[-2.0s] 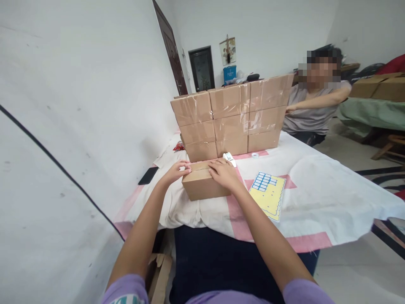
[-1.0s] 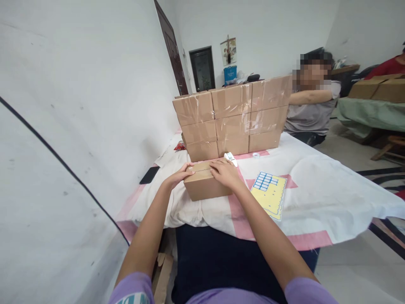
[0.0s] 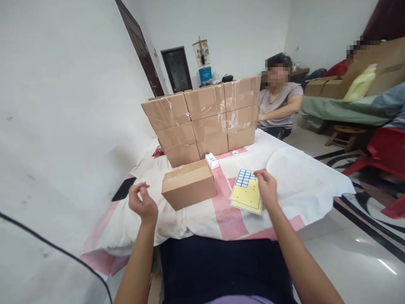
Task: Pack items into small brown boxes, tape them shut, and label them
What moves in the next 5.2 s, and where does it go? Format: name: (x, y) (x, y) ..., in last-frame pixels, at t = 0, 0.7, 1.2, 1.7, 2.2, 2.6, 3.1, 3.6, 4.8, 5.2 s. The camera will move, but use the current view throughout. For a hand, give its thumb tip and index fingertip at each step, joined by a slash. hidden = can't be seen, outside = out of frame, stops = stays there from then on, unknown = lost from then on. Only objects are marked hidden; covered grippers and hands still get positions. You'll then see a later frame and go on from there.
yellow sheet with blue-edged labels: (247, 189) (250, 189) (251, 190) (248, 191) (242, 193) (238, 198) (237, 198) (238, 199) (239, 190) (235, 189)
left hand: (150, 184)/(158, 178) (255, 212)/(251, 196) (250, 197)/(248, 186) (255, 185)/(244, 169) (251, 183)/(245, 174) (250, 182)/(249, 184) (249, 182)/(248, 185) (248, 182)/(248, 185) (254, 183)/(245, 169) (254, 182)/(253, 174)
right hand: (255, 174)/(251, 173) (257, 175)/(259, 171) (253, 176)/(253, 178) (255, 177)/(254, 178) (252, 183)/(251, 184) (252, 183)/(252, 185) (252, 185)/(251, 185) (249, 186)/(249, 186) (255, 182)/(252, 183) (255, 183)/(253, 185)

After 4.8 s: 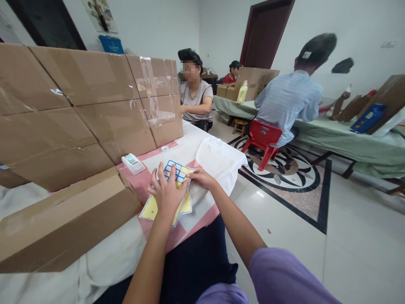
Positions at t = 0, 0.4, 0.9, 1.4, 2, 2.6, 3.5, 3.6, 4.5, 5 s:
closed small brown cardboard box: (70, 222) (70, 222) (70, 222) (70, 222) (77, 218) stops
yellow sheet with blue-edged labels: (171, 191) (166, 191) (176, 187) (178, 181) stops
small blue-edged white label: hidden hidden hidden (158, 184) (119, 198) stops
left hand: (185, 178)/(174, 166) (184, 177)/(183, 169) (166, 174)/(167, 175) (155, 184)/(158, 185) (58, 210)/(62, 197) (56, 211)/(61, 198) (55, 212)/(62, 198) stops
right hand: (185, 177)/(184, 178) (186, 178)/(185, 180) (184, 171)/(184, 175) (163, 185)/(161, 184) (137, 182)/(139, 183) (130, 200)/(129, 203) (125, 200)/(122, 202) (125, 200)/(120, 201) (126, 198)/(116, 196) (128, 196)/(120, 194)

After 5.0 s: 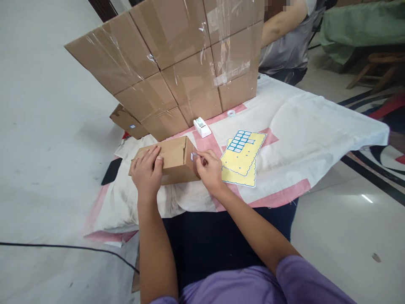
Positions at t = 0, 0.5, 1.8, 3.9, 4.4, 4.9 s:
closed small brown cardboard box: (168, 161) (168, 161) (169, 161) (264, 71) (175, 84) hidden
small blue-edged white label: (193, 156) (192, 157) (192, 157) (276, 79) hidden hidden
right hand: (198, 156)/(193, 153) (196, 158)/(190, 155) (195, 160)/(187, 156) (257, 86)/(285, 65) (135, 144)/(128, 135) (135, 136)/(139, 125)

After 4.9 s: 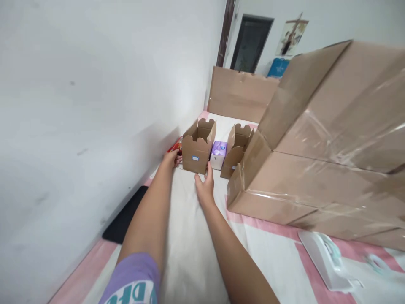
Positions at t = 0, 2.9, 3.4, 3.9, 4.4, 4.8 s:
open small brown cardboard box: (199, 145) outside outside outside outside outside
small blue-edged white label: (196, 158) outside outside outside outside outside
red snack packet: (177, 149) (266, 236) stops
left hand: (179, 148)/(178, 150) outside/(297, 298) outside outside outside outside

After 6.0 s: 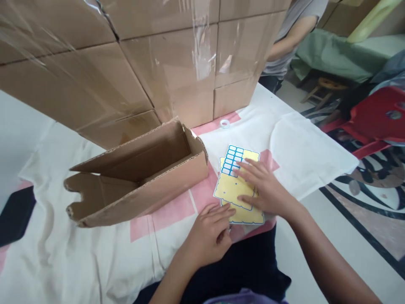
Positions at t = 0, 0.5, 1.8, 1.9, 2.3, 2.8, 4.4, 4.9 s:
yellow sheet with blue-edged labels: (238, 176) (252, 145) (250, 144) (250, 144) (250, 144) (250, 144) hidden (252, 156)
nearly empty yellow label backing sheet: (244, 212) (242, 190) (240, 182) (240, 182) (238, 187) (239, 191) (266, 156) (252, 135)
small blue-edged white label: hidden hidden (233, 212) (234, 214) (229, 192) (224, 160) (235, 114) (235, 114)
left hand: (224, 234)/(231, 238) (225, 225)/(226, 233) (232, 218)/(230, 220) (230, 216)/(229, 222) (214, 207)/(219, 217) (229, 214)/(229, 208) (234, 192)/(256, 175) (245, 170)/(244, 151)
right hand: (239, 194)/(233, 174) (249, 155)/(245, 146) (234, 215)/(236, 224) (234, 216)/(236, 224) (232, 190)/(235, 199) (223, 165)/(225, 170) unknown

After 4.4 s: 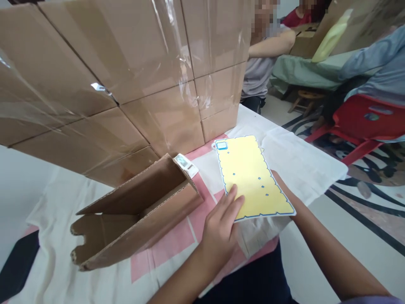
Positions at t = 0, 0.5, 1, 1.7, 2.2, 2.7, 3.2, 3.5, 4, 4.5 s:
yellow sheet with blue-edged labels: hidden (244, 175) (241, 169) (242, 174) (237, 196) (237, 196) (240, 195) (241, 195) (242, 196) (239, 187)
nearly empty yellow label backing sheet: (251, 177) (240, 156) (235, 144) (233, 147) (232, 147) (231, 147) (233, 145) (233, 145) (235, 143) (231, 143)
left hand: (226, 217)/(243, 198) (239, 189)/(235, 171) (243, 192)/(239, 175) (258, 210)/(248, 190) (281, 251)/(262, 219) (273, 251)/(263, 221) (275, 246)/(263, 219) (283, 250)/(269, 218) (282, 248)/(271, 217) (276, 242)/(261, 211)

